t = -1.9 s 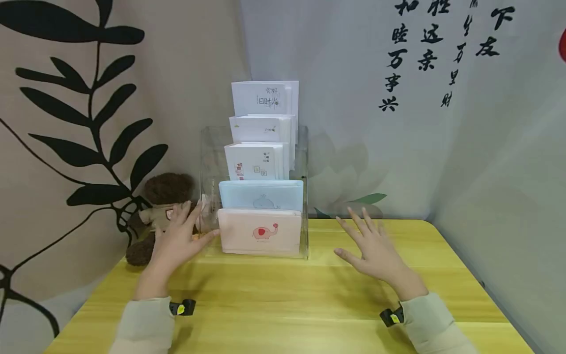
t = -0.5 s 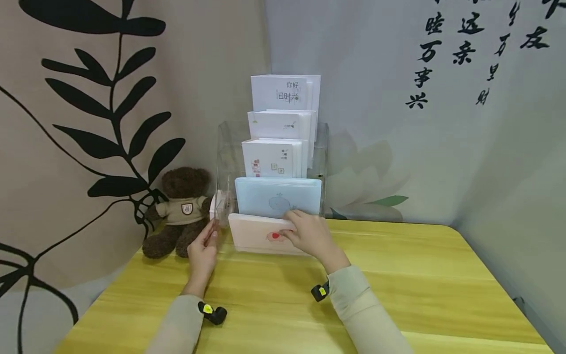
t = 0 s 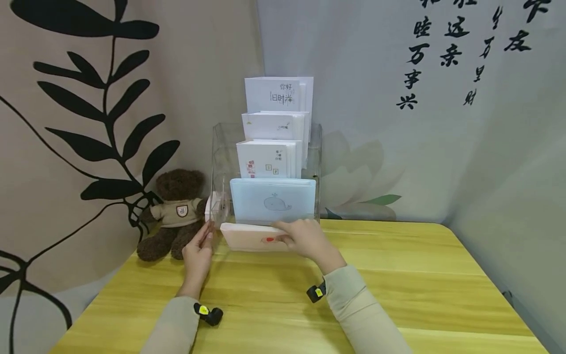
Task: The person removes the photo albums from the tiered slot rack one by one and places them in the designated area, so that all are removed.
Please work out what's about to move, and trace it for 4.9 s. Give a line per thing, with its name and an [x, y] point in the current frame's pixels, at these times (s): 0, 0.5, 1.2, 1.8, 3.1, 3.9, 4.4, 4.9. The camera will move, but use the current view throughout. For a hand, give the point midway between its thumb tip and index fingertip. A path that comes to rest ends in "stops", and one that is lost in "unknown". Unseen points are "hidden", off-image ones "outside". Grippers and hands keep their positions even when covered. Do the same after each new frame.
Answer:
pink elephant photo album: [261, 238] [262, 235] [310, 199] [362, 188] [350, 245] [349, 248] stops
right hand: [267, 233] [267, 226] [333, 201] [380, 191] [362, 243] [360, 255] stops

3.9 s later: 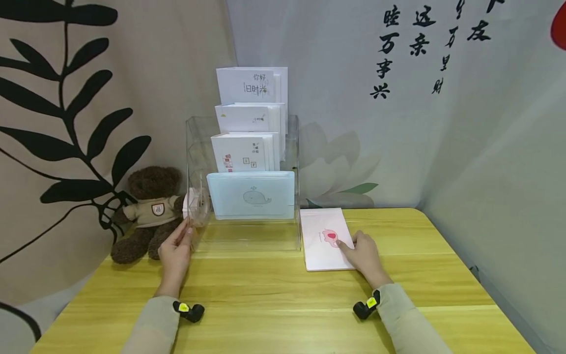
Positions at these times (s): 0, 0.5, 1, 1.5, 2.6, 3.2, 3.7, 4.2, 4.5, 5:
pink elephant photo album: [326, 238] [327, 239] [325, 240] [323, 241] [288, 266] stops
light blue whale photo album: [252, 196] [252, 196] [252, 196] [252, 196] [252, 196] [252, 196] [242, 200] [238, 204] [236, 206] [229, 207]
right hand: [340, 243] [339, 244] [338, 244] [337, 235] [309, 225] [255, 179] [249, 187] [238, 196] [238, 202] [239, 209]

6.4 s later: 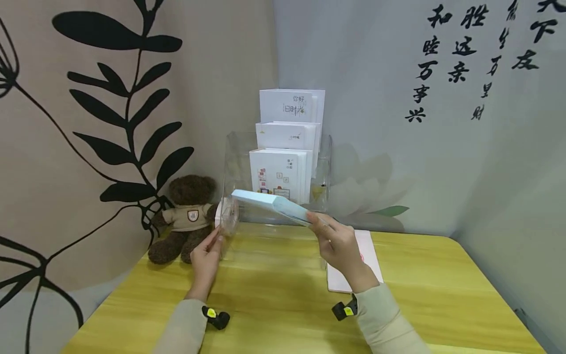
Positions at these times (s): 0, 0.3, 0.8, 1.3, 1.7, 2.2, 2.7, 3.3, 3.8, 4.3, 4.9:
light blue whale photo album: [279, 207] [300, 201] [352, 185] [394, 195] [410, 214] [408, 230] [419, 257] [416, 261] [412, 263] [410, 264] [408, 263]
right hand: [303, 220] [325, 214] [369, 201] [411, 209] [429, 225] [423, 234] [432, 252] [429, 256] [425, 262] stops

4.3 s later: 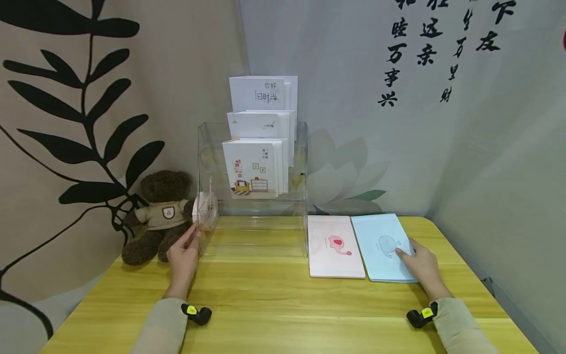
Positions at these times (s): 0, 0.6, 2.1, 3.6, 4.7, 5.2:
light blue whale photo album: [384, 247] [383, 246] [365, 246] stops
right hand: [399, 245] [397, 246] [389, 237] [295, 170] [240, 154] [237, 161]

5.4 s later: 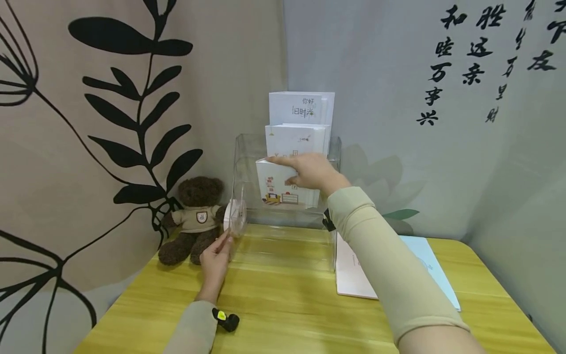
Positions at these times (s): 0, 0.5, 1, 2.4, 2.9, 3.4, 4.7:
white albums with living room illustration: [286, 184] [284, 186] [287, 191] [302, 206] [291, 245] [282, 294] [276, 310]
right hand: [271, 172] [271, 176] [281, 189] [324, 201] [302, 225] [284, 257] [279, 275]

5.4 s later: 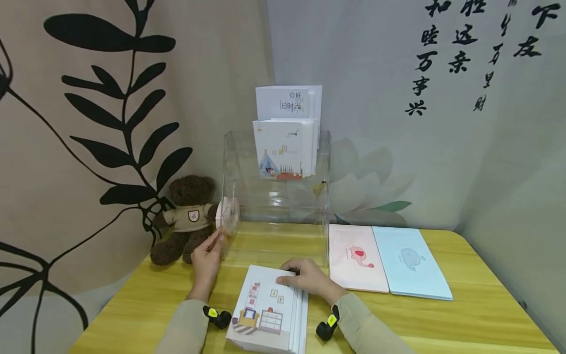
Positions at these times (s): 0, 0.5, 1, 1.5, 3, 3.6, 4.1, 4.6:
right hand: [271, 277] [271, 277] [271, 272] [271, 265] [288, 161] [283, 123] [276, 129] [270, 145]

